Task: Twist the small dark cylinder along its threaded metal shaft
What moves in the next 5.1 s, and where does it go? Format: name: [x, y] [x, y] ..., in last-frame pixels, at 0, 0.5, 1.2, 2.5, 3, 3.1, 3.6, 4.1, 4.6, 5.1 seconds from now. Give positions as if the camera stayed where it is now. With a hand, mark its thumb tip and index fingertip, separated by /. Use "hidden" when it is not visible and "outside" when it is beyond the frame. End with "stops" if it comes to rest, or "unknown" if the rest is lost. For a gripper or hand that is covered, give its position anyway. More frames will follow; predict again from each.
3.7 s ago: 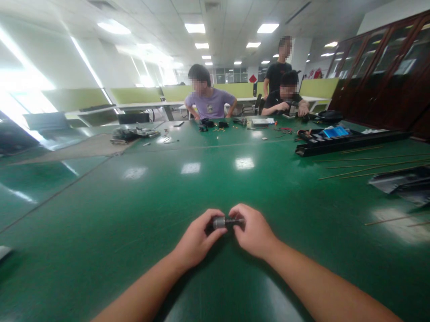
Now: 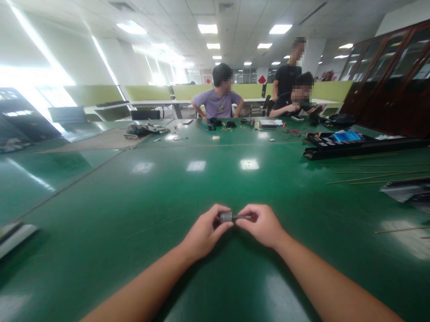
small dark cylinder with threaded metal shaft: [228, 216] [228, 217] [227, 214] [226, 212] [226, 212] [226, 212] [220, 205] [214, 200] [185, 209] [123, 249]
left hand: [230, 223]/[230, 214] [230, 223]/[230, 214] [228, 220]/[228, 211] [227, 218]/[226, 209] [227, 218]/[227, 208] [227, 218]/[227, 208] [223, 210]/[220, 203] [217, 205]/[209, 202] [195, 216]/[188, 200] unknown
right hand: [238, 221]/[238, 220] [238, 221]/[238, 220] [241, 218]/[240, 217] [242, 216]/[242, 214] [242, 216]/[242, 214] [243, 216]/[242, 214] [248, 204]/[248, 206] [243, 208]/[244, 211] [238, 215]/[239, 216] [232, 223]/[232, 224]

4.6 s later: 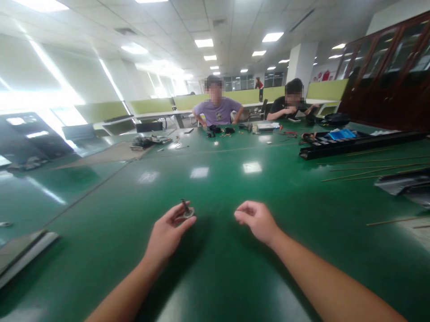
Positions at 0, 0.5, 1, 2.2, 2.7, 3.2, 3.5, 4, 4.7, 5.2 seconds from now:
small dark cylinder with threaded metal shaft: [187, 211] [135, 246] [21, 321] [21, 321] [62, 279] [85, 255] [191, 204] [220, 222] [224, 226] [223, 226]
right hand: [236, 214]/[237, 216] [230, 223]/[230, 224] [221, 230]/[220, 240] [221, 228]/[219, 244] [222, 230]/[218, 245] [220, 235]/[219, 245] [233, 223]/[231, 216] [238, 229]/[233, 214] [234, 230]/[229, 224] [232, 229]/[228, 227]

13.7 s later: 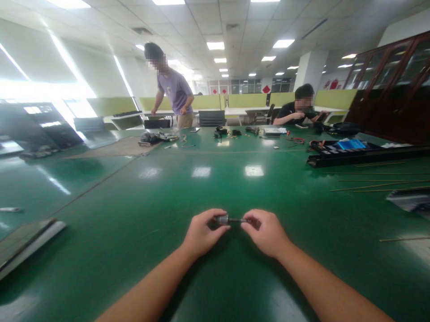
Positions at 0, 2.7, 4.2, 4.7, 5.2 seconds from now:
small dark cylinder with threaded metal shaft: [225, 220] [32, 300] [32, 300] [89, 253] [117, 229]
left hand: [227, 227]/[226, 215] [162, 251]/[155, 229] unknown
right hand: [245, 223]/[243, 224] [229, 251]/[225, 249] [228, 261]/[224, 251] [229, 262]/[224, 250] [231, 254]/[227, 245]

